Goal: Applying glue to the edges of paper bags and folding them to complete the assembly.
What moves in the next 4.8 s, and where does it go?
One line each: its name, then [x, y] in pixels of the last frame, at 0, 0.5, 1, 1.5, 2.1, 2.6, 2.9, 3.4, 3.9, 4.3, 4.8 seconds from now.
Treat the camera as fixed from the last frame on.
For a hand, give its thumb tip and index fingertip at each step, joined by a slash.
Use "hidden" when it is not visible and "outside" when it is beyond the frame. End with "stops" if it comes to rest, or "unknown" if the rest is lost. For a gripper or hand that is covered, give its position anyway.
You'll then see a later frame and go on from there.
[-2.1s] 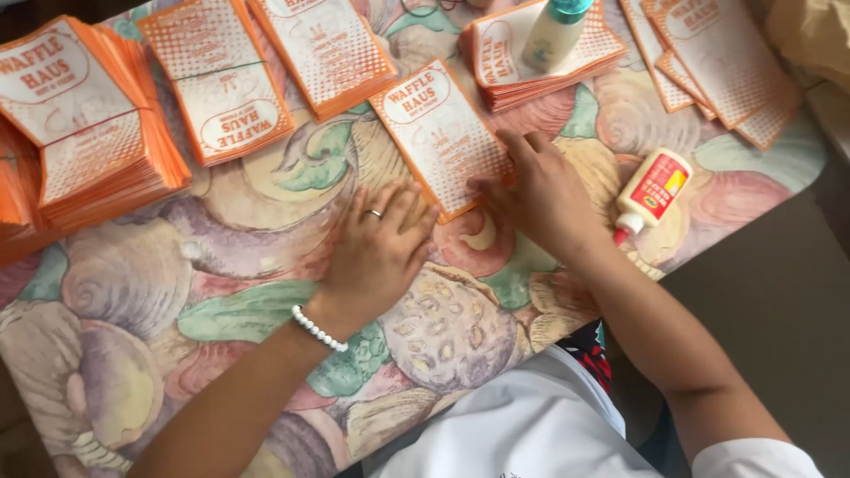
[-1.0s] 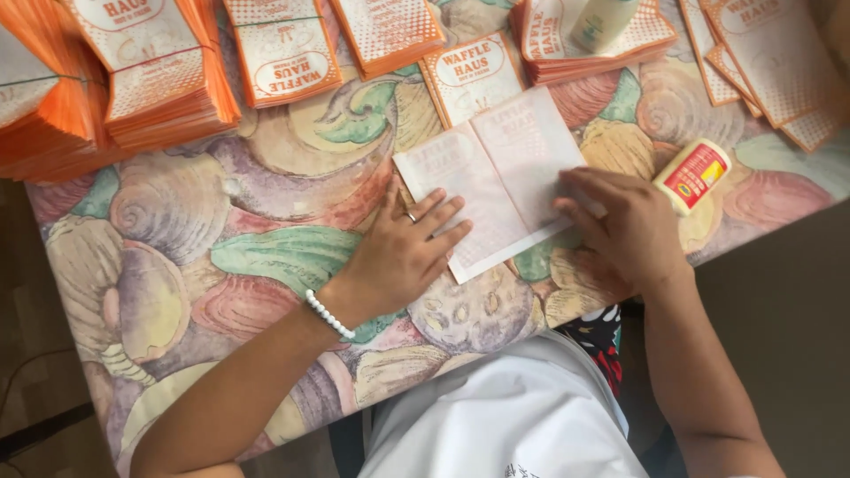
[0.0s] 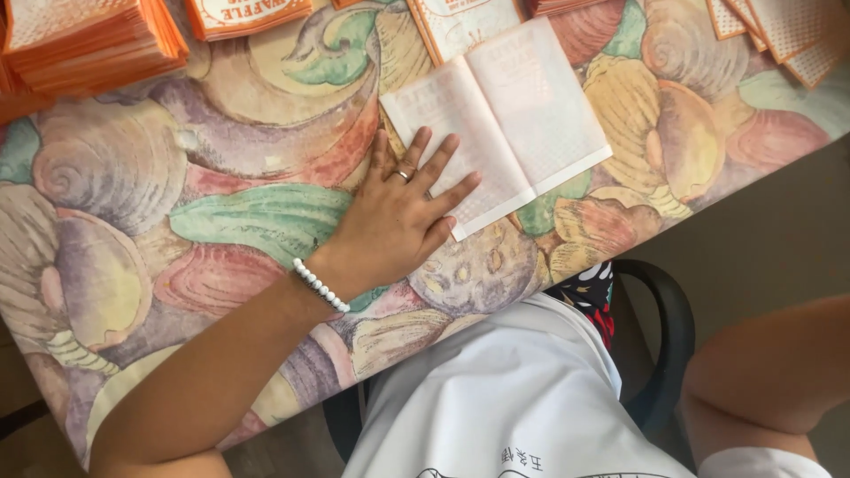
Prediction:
white glue bottle with red nozzle: [626, 165] [551, 220] [613, 191] [621, 190] [607, 194] [597, 192] [628, 184] [756, 168] [779, 195] [626, 223] [626, 218]
orange and white Waffle Haus paper bag: [497, 126] [496, 132] [496, 133] [498, 133] [495, 132] [493, 132] [495, 133] [501, 154] [546, 130] [538, 119] [537, 127]
left hand: [457, 221]/[482, 177] [464, 230]/[486, 180] [463, 232]/[487, 181] [464, 231]/[488, 179] [464, 232]/[487, 180] [464, 232]/[485, 180] [463, 229]/[485, 179] [522, 235]/[536, 199] [528, 216]/[551, 183] [534, 204]/[559, 166] [517, 223]/[544, 177]

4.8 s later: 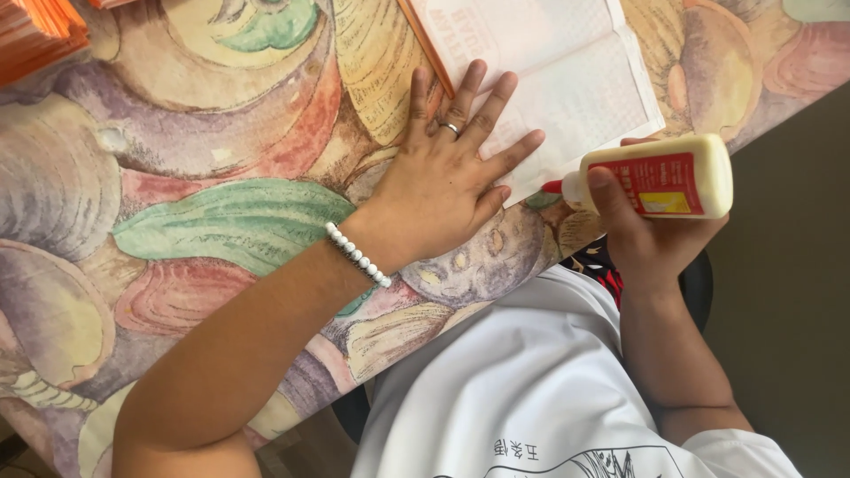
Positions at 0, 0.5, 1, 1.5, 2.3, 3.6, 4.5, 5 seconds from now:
white glue bottle with red nozzle: [649, 179] [666, 166] [723, 140] [772, 115] [821, 97] [839, 23] stops
orange and white Waffle Haus paper bag: [534, 72] [532, 76] [533, 70] [535, 63] [537, 62] [536, 112] [564, 262] [583, 164]
left hand: [516, 192]/[545, 133] [516, 189]/[547, 133] [514, 191]/[546, 131] [512, 193]/[544, 132] [511, 189]/[546, 131] [491, 208]/[487, 197] [518, 210]/[524, 205] [502, 184]/[502, 136]
right hand: [594, 166]/[628, 153] [623, 151]/[655, 144] [678, 127]/[715, 124] [709, 113]/[743, 112] [742, 94]/[751, 107] [568, 93]/[599, 2] [670, 217]/[656, 147] [615, 114]/outside

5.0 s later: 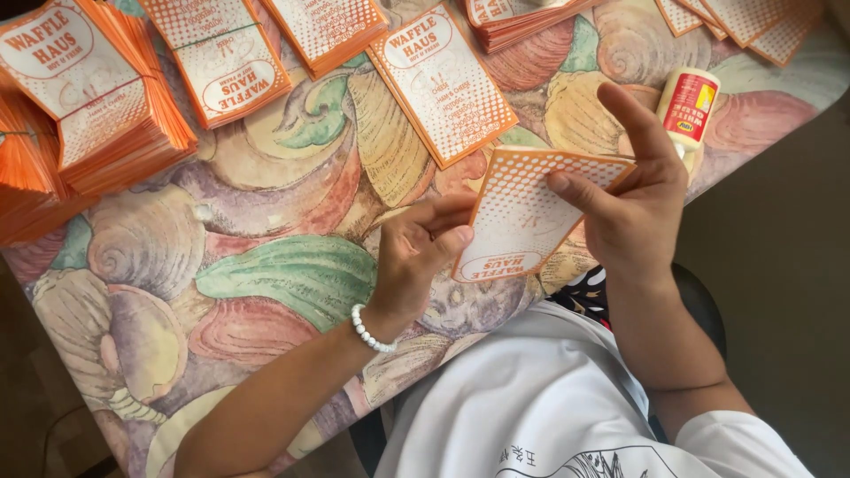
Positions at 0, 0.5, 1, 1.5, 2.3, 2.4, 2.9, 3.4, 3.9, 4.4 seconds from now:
orange and white Waffle Haus paper bag: [534, 212] [550, 220] [543, 228] [508, 243] [514, 164] [519, 184] [532, 190] [541, 193] [522, 211] [534, 203]
left hand: [473, 230]/[474, 196] [503, 191]/[507, 169] [499, 190]/[500, 176] [492, 196]/[496, 179] [425, 157]/[427, 126] [438, 160]/[429, 100] [454, 156]/[454, 141] [463, 168]/[463, 160] [497, 271]/[484, 206] [488, 265]/[470, 209]
right hand: [552, 176]/[609, 95] [589, 183]/[685, 93] [589, 181]/[681, 83] [491, 214]/[496, 175] [557, 202]/[574, 137] [570, 207]/[572, 136] [589, 162]/[631, 94] [592, 144]/[613, 97] [516, 176]/[501, 169] [573, 148]/[567, 153]

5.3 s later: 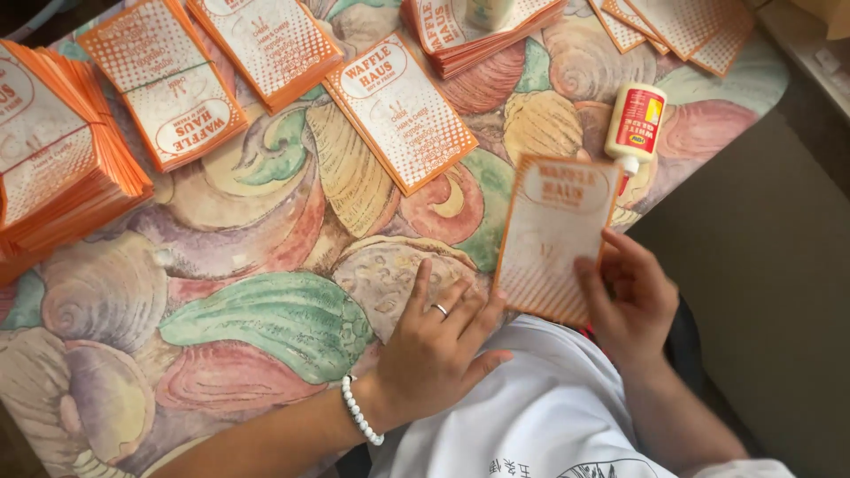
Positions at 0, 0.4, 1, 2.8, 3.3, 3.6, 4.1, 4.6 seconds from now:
white glue bottle with red nozzle: [635, 126] [635, 126] [635, 126] [668, 180] [535, 250] [600, 208] [598, 213] [611, 203]
orange and white Waffle Haus paper bag: [555, 239] [578, 159] [615, 31] stops
orange and white Waffle Haus paper bag: [400, 113] [400, 113] [406, 103] [487, 173] [482, 173] stops
left hand: [514, 353]/[500, 292] [428, 250]/[414, 197] [430, 248]/[414, 187] [474, 250]/[494, 208] stops

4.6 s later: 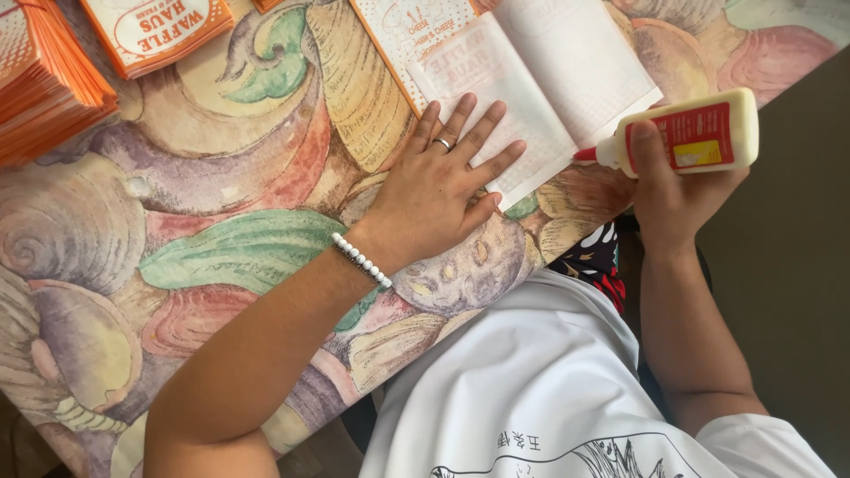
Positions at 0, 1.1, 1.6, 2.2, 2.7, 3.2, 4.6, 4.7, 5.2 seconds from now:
white glue bottle with red nozzle: [680, 137] [804, 108] [589, 207] [601, 203] [607, 190] [679, 168] [692, 1] stops
orange and white Waffle Haus paper bag: [537, 82] [526, 91] [528, 96] [522, 100] [523, 95] [522, 92] [511, 100] [507, 100] [521, 105]
left hand: [503, 198]/[527, 142] [526, 150]/[564, 124] [504, 194]/[518, 146] [501, 203]/[519, 144] [501, 201]/[520, 142] [501, 203]/[521, 142] [483, 204]/[493, 186] [494, 217]/[492, 186] [319, 79]/[364, 123]
right hand: [637, 120]/[649, 129] [770, 91]/[755, 103] [539, 203]/[556, 185] [561, 187]/[584, 176] [569, 178]/[589, 168] [637, 152]/[652, 154] [596, 51]/outside [537, 98]/outside [598, 116]/[619, 25]

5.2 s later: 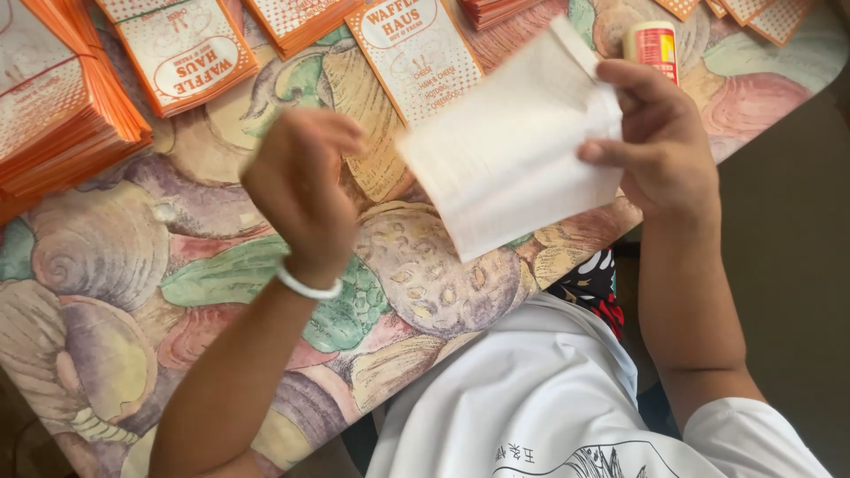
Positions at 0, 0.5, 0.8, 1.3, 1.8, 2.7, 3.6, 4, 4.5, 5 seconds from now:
orange and white Waffle Haus paper bag: [515, 143] [505, 268] [527, 199] [516, 205] [505, 235] [534, 206] [539, 179] [522, 205] [518, 203] [562, 217]
left hand: [334, 128]/[371, 163] [503, 233]/[518, 218] [483, 191]/[479, 174] [492, 173]/[493, 155] [500, 211]/[496, 195] [436, 149]/[456, 133] [461, 167]/[458, 150] [471, 248]/[472, 192] [467, 269]/[467, 209] [519, 339]/[529, 279]
right hand: [586, 156]/[603, 76] [566, 240]/[533, 105] [656, 181]/[583, 60] [554, 175]/[660, 60] [513, 223]/[516, 186] [581, 177]/[615, 83] [624, 119]/[678, 51] [539, 130]/[536, 111] [578, 129]/[555, 132] [602, 246]/[627, 218]

